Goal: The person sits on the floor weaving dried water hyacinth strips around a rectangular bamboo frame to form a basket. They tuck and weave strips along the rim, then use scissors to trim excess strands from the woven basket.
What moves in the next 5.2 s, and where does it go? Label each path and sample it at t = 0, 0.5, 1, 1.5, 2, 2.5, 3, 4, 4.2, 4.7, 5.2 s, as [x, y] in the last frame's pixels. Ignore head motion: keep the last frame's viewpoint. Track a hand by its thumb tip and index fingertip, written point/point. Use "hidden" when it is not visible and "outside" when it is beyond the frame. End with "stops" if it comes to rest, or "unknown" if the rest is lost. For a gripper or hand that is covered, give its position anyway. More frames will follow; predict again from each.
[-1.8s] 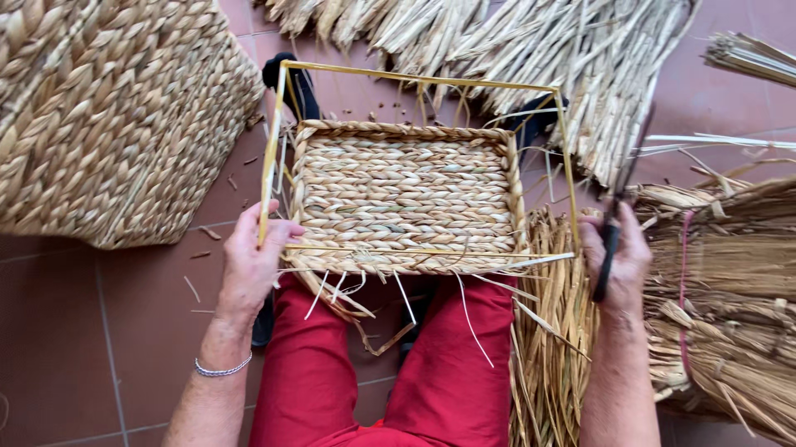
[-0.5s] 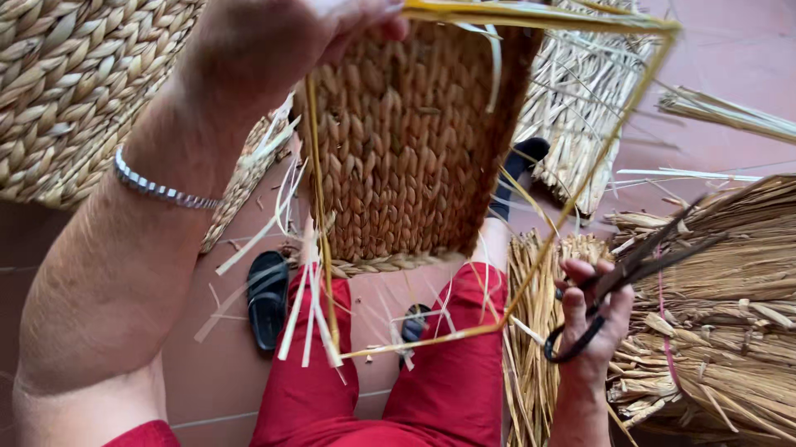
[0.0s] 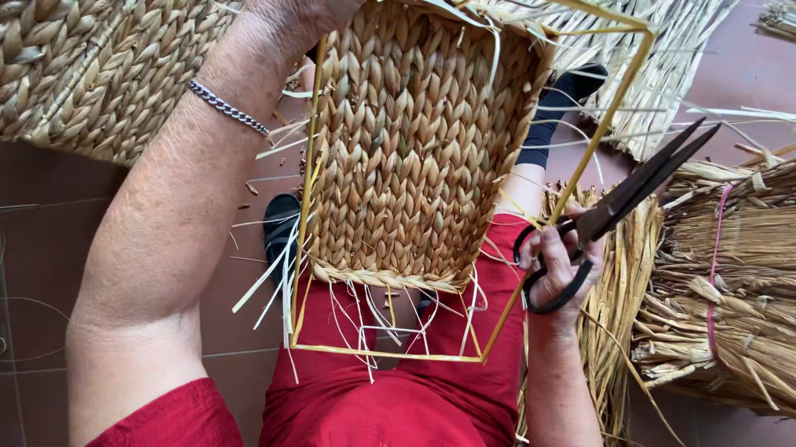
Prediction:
partly woven basket with yellow frame: [434, 67] [436, 50] [354, 97] [321, 104] [321, 114] [318, 114] [316, 112] [308, 82] [315, 63] [349, 36] [331, 60]
large black scissors: [597, 221] [621, 190] [474, 228] [425, 213] [423, 211] [415, 200] [428, 213] [446, 212] [436, 199] [492, 166] [492, 144]
right hand: [548, 229]/[568, 210] [591, 197]/[609, 179] [477, 258]/[486, 224] [430, 233]/[429, 210] [431, 231]/[428, 210] [426, 217]/[428, 206] [434, 227]/[429, 208] [443, 237]/[453, 206] [439, 218]/[445, 191] [491, 190]/[503, 161] [486, 161]/[499, 140]

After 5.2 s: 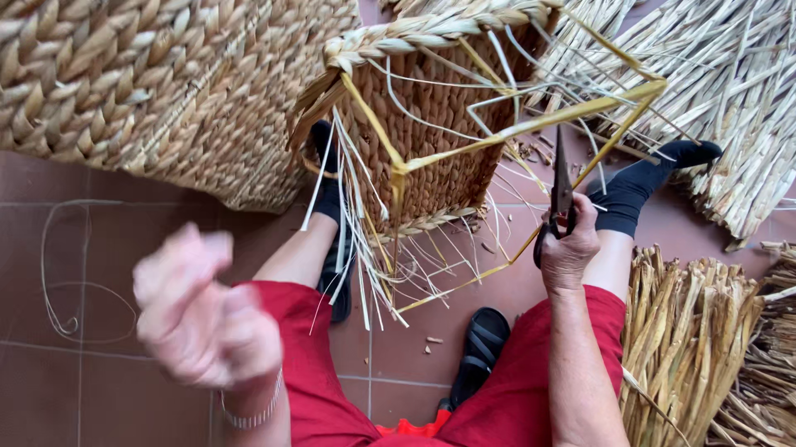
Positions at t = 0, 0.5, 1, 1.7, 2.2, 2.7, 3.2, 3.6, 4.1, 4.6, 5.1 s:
partly woven basket with yellow frame: [417, 130] [441, 126] [425, 182] [434, 186] [432, 191] [431, 190] [431, 190] [432, 188] [434, 189] [431, 189] [430, 181]
large black scissors: [561, 196] [563, 192] [516, 259] [479, 295] [477, 323] [476, 319] [472, 322] [467, 321] [464, 320] [468, 316] [452, 312]
left hand: [277, 272]/[244, 243] [405, 212]/[401, 212] [432, 210]/[429, 207] [454, 228]/[458, 206] [470, 239]/[476, 209] [467, 239]/[472, 208] [475, 239]/[479, 209] [473, 240]/[479, 209] [478, 241]/[484, 211] [472, 239]/[477, 210] [450, 227]/[452, 197]
right hand: [551, 213]/[570, 194] [546, 206]/[567, 185] [503, 276]/[524, 255] [484, 324]/[487, 292] [479, 332]/[469, 307] [470, 330]/[463, 308] [479, 323]/[473, 306] [475, 326]/[467, 304] [466, 324]/[466, 305] [459, 321]/[463, 308] [464, 327]/[460, 302]

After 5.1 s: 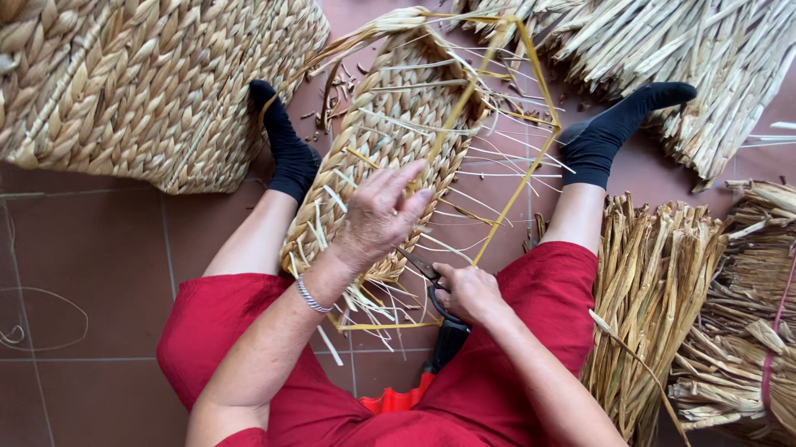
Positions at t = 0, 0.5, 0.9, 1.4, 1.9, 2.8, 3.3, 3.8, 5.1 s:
partly woven basket with yellow frame: [396, 143] [393, 163] [396, 163] [395, 163] [389, 152] [387, 161] [384, 160] [398, 156] [485, 159]
large black scissors: [430, 274] [483, 171] [485, 171] [480, 170] [492, 205] [597, 247] [570, 250] [587, 255] [664, 212]
left hand: [420, 192]/[420, 159] [432, 218]/[433, 172] [437, 226]/[438, 180] [438, 228]/[441, 184] [403, 193]/[406, 156] [259, 227]/[262, 215] [318, 275]/[315, 267] [284, 196]/[310, 209] [306, 8]/[368, 30]
right hand: [443, 288]/[438, 263] [489, 193]/[493, 175] [494, 186]/[495, 174] [477, 183]/[481, 178] [489, 220]/[500, 194] [603, 252]/[580, 240] [565, 256]/[555, 246] [581, 264]/[570, 250] [615, 214]/[654, 191]

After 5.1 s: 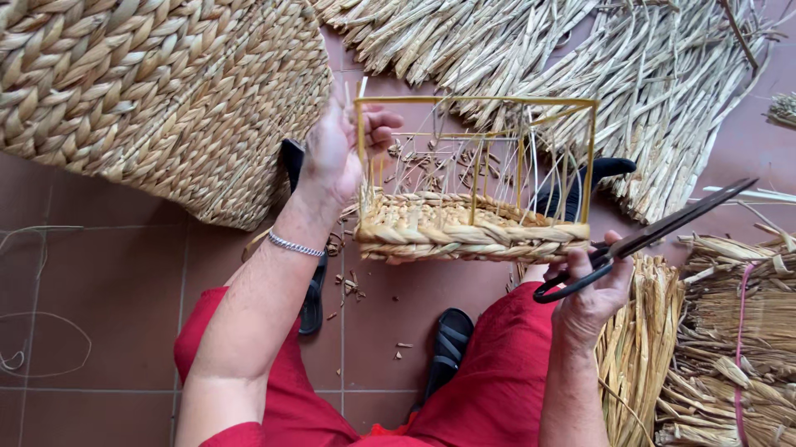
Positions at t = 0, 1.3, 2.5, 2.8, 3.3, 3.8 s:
partly woven basket with yellow frame: [470, 211] [459, 174] [466, 187] [459, 182] [457, 185] [449, 181]
large black scissors: [618, 251] [589, 192] [516, 270] [498, 260] [555, 279] [542, 273]
left hand: [334, 89]/[377, 106] [421, 200]/[409, 178] [444, 199]/[448, 199] [442, 192]/[444, 191] [461, 222]/[464, 178] [459, 230]/[464, 190]
right hand: [578, 252]/[608, 235] [560, 200]/[591, 180] [538, 323]/[522, 265] [526, 314]/[508, 253] [558, 326]/[568, 267] [557, 328]/[554, 264]

